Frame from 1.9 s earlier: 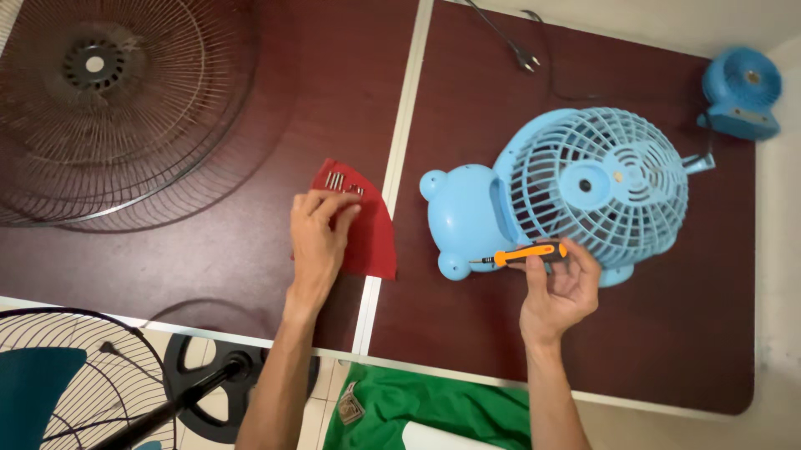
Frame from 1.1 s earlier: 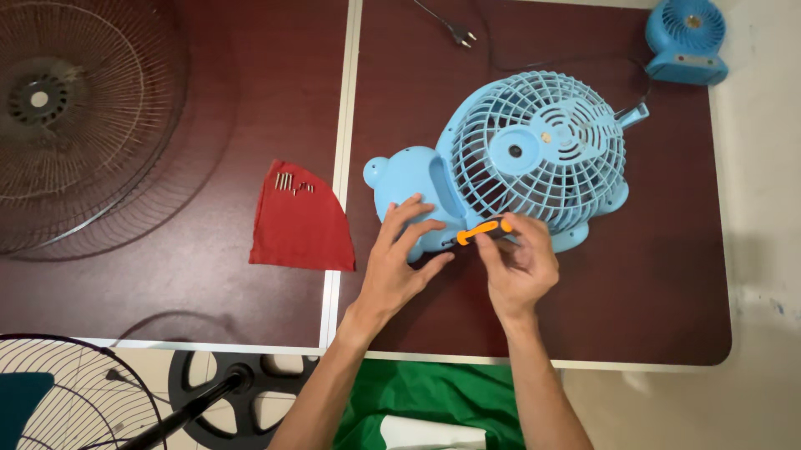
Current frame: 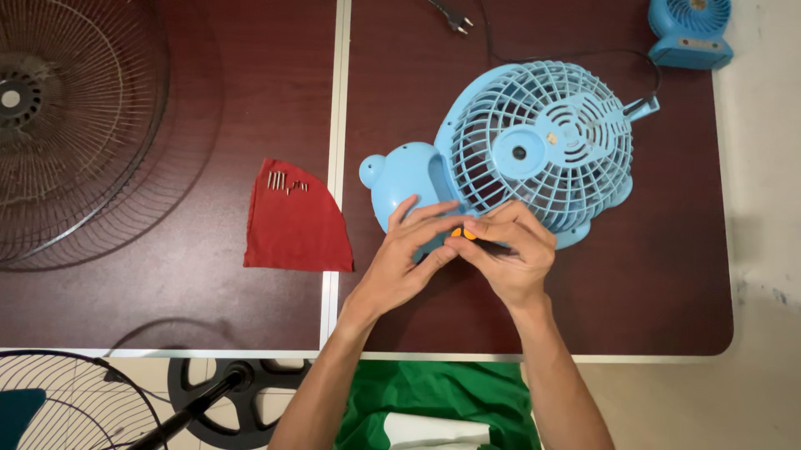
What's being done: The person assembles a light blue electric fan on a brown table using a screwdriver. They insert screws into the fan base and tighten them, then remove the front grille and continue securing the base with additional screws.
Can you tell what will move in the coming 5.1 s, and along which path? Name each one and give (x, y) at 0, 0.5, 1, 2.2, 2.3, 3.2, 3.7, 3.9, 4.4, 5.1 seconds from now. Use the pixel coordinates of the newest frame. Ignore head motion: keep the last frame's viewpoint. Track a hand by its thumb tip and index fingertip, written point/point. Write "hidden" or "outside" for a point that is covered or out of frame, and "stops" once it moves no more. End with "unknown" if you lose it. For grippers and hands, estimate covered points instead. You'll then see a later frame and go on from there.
left hand: (457, 250)/(467, 221) (453, 243)/(458, 225) (454, 239)/(459, 217) (457, 244)/(457, 215) (452, 243)/(457, 216) (455, 242)/(462, 209) (453, 242)/(459, 206) stops
right hand: (449, 238)/(470, 221) (455, 234)/(456, 217) (447, 227)/(466, 204) (451, 230)/(453, 208) (458, 229)/(451, 213) (460, 233)/(458, 215) (465, 228)/(461, 211) (454, 233)/(463, 210) (454, 231)/(466, 207) (448, 239)/(465, 209)

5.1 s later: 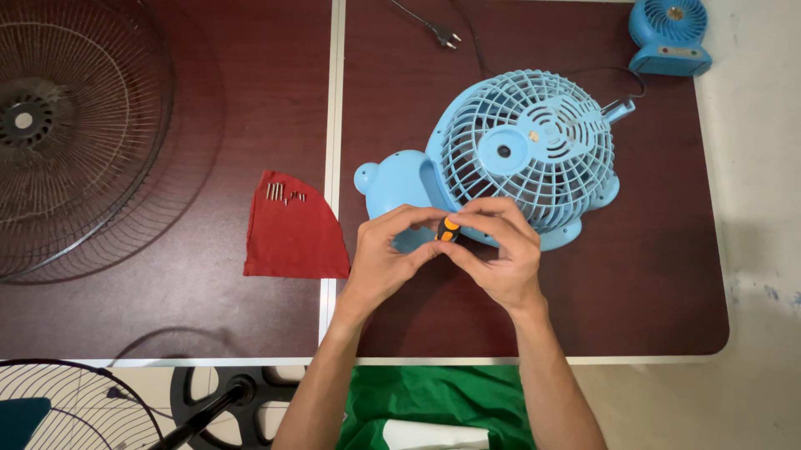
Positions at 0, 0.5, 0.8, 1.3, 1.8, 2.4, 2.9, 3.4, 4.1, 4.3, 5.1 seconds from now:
right hand: (441, 245)/(455, 215) (455, 237)/(454, 218) (445, 239)/(453, 218) (456, 233)/(454, 214) (462, 232)/(455, 217) (445, 240)/(452, 222) stops

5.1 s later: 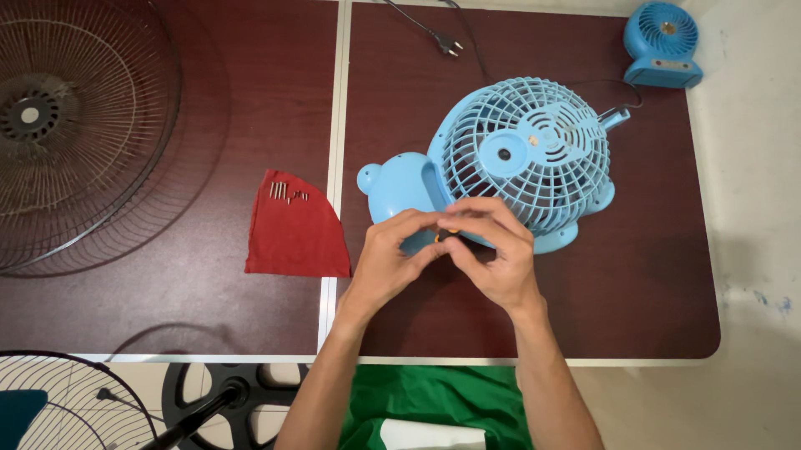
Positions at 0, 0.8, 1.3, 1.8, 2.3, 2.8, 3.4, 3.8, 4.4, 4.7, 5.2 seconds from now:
orange and black screwdriver: (446, 234) (446, 232) (450, 231) (451, 231) (451, 230) (454, 231) (479, 223) (497, 223) (490, 227) (452, 229) (429, 224)
small silver screw: hidden hidden hidden hidden hidden hidden hidden (448, 243) (421, 249) hidden hidden
left hand: (445, 248)/(445, 216) (446, 248)/(448, 213) (449, 245)/(449, 215) (450, 243)/(450, 213) (451, 245)/(451, 213) (453, 255)/(454, 209) (447, 257)/(444, 230) (449, 256)/(447, 240) (417, 253)/(421, 239) (348, 245)/(345, 228) (295, 210)/(288, 201)
right hand: (449, 238)/(447, 219) (457, 233)/(455, 215) (457, 235)/(459, 217) (451, 235)/(458, 217) (453, 234)/(461, 217) (462, 232)/(471, 215) (496, 220)/(510, 205) (519, 218)/(534, 205) (520, 223)/(536, 213) (477, 224)/(494, 215) (451, 219)/(465, 209)

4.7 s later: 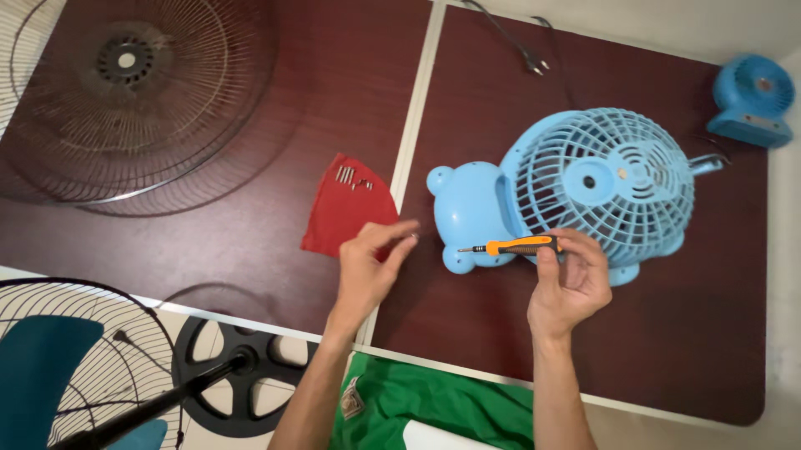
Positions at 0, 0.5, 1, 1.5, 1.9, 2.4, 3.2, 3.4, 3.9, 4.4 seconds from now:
orange and black screwdriver: (517, 246) (494, 237) (486, 235) (499, 238) (578, 259) (594, 277) (539, 254) (535, 255) (546, 256) (535, 253)
large light blue bear-shaped fan: (571, 199) (571, 199) (571, 199) (571, 199) (573, 202) (559, 195) (551, 208) stops
left hand: (411, 240)/(411, 223) (361, 196)/(356, 186) (360, 191)/(356, 181) (372, 199)/(369, 191) (495, 274)/(486, 227) (505, 256)/(514, 236) (499, 273)/(507, 260) (500, 272)/(505, 258) (501, 273)/(507, 258) (506, 266)/(509, 257)
right hand: (544, 246)/(565, 241) (517, 236)/(535, 229) (506, 235)/(522, 226) (524, 240)/(543, 233) (617, 262)/(632, 249) (628, 281)/(649, 274) (540, 257)/(562, 245) (535, 259)/(556, 247) (526, 255)/(560, 251) (532, 259)/(550, 248)

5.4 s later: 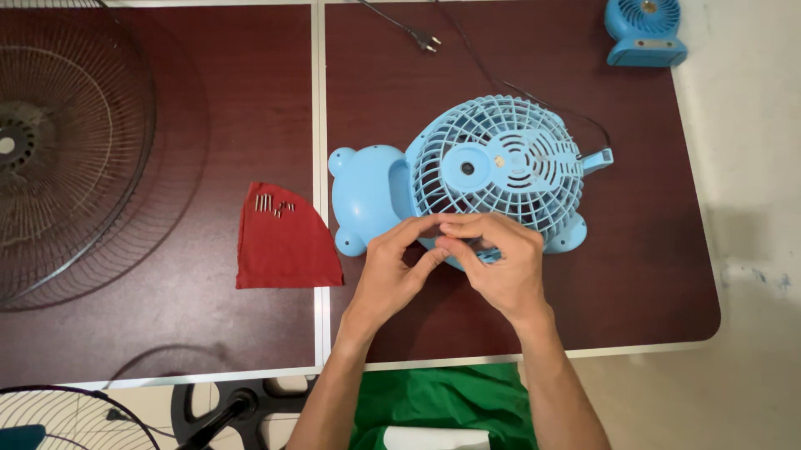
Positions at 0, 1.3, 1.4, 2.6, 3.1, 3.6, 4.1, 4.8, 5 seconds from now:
right hand: (444, 239)/(450, 225) (460, 242)/(451, 219) (457, 250)/(450, 229) (458, 245)/(454, 231) (461, 244)/(451, 228) (455, 250)/(450, 232) (448, 246)/(450, 231) (461, 238)/(452, 224) (448, 249)/(452, 227)

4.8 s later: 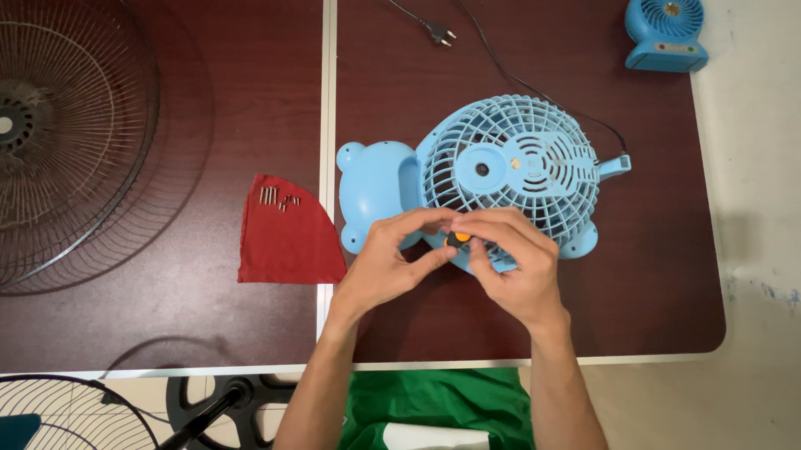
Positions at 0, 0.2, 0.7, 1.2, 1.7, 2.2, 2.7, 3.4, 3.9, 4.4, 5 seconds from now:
right hand: (469, 237)/(462, 223) (456, 248)/(461, 226) (450, 248)/(455, 222) (450, 251)/(460, 227) (451, 241)/(460, 219) (459, 240)/(461, 227) (454, 240)/(457, 218) (468, 238)/(462, 222) (457, 242)/(465, 222) stops

